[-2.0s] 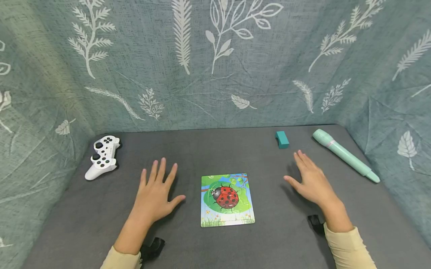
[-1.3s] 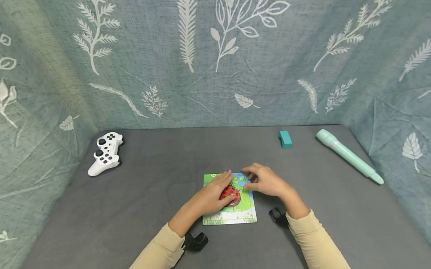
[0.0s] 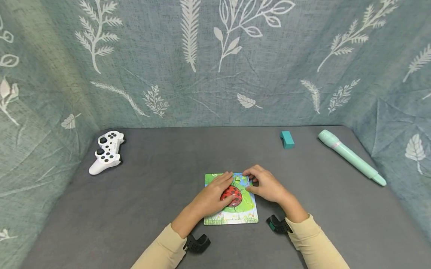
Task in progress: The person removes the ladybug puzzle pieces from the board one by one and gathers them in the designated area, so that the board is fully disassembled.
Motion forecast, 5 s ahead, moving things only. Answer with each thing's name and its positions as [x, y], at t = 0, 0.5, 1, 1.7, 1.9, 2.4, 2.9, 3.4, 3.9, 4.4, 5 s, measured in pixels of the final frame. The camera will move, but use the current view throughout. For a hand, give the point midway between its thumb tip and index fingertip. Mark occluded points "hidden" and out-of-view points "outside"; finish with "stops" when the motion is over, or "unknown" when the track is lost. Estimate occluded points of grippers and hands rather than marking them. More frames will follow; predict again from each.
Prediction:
blue and green corner puzzle piece: [242, 182] [255, 175] [295, 166] [313, 166] stops
right hand: [235, 180] [248, 172] [286, 163] [304, 164] [304, 163] [293, 157] [244, 168] [224, 177] stops

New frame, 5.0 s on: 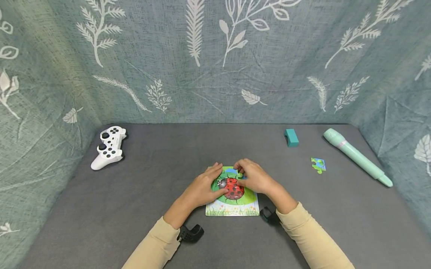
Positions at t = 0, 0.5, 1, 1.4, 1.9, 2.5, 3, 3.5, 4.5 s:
blue, green and red edge puzzle piece: [232, 176] [237, 173] [274, 162] [293, 161] stops
right hand: [226, 175] [232, 171] [267, 161] [286, 160] [288, 160] [284, 157] [261, 159] [228, 169] [213, 182]

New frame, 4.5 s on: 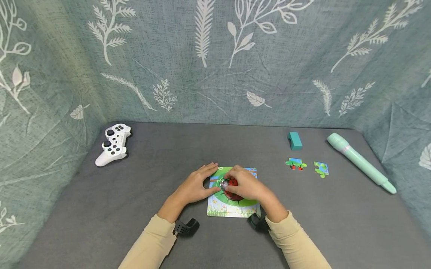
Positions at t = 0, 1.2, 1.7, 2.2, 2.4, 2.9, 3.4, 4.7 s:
green corner puzzle piece with ladybug eyes: [221, 178] [222, 176] [224, 176] [247, 164] [256, 163] [272, 160] stops
right hand: [215, 182] [214, 174] [217, 171] [240, 163] [249, 161] [265, 159] [265, 159] [246, 185]

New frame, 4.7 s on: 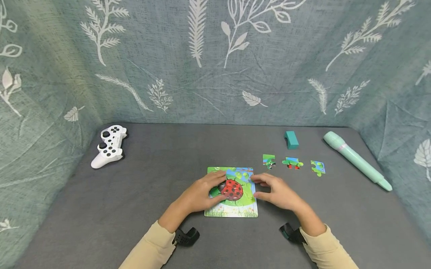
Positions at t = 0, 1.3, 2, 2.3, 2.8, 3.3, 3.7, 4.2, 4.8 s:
lime green puzzle piece with red tab: [241, 191] [243, 188] [256, 180] [279, 179] [312, 181] [318, 185] stops
right hand: [242, 185] [238, 188] [252, 180] [274, 178] [305, 180] [312, 184] [313, 184] [300, 178] [250, 181]

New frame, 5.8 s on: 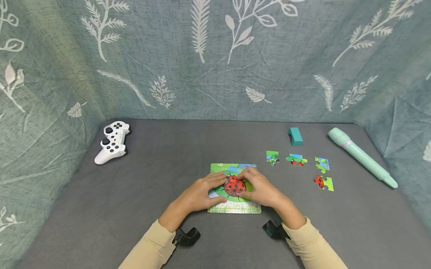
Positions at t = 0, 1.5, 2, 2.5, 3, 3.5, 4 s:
red black-spotted puzzle piece: [234, 186] [245, 177] [282, 175] [301, 177] stops
right hand: [228, 185] [238, 176] [275, 173] [292, 175] [291, 176] [284, 172] [247, 178]

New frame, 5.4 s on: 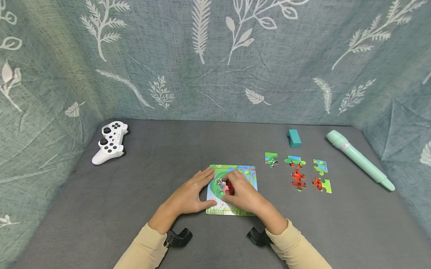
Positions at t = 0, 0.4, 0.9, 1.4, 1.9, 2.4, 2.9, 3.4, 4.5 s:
green puzzle piece with ladybug neck: [222, 187] [222, 187] [222, 186] [237, 177] [270, 175] [274, 178] stops
left hand: [208, 185] [208, 185] [208, 185] [208, 185] [207, 185] [208, 185] [208, 186] [221, 198] [229, 206]
right hand: [214, 188] [214, 186] [214, 185] [231, 178] [262, 174] [266, 176] [259, 178] [246, 196] [242, 202]

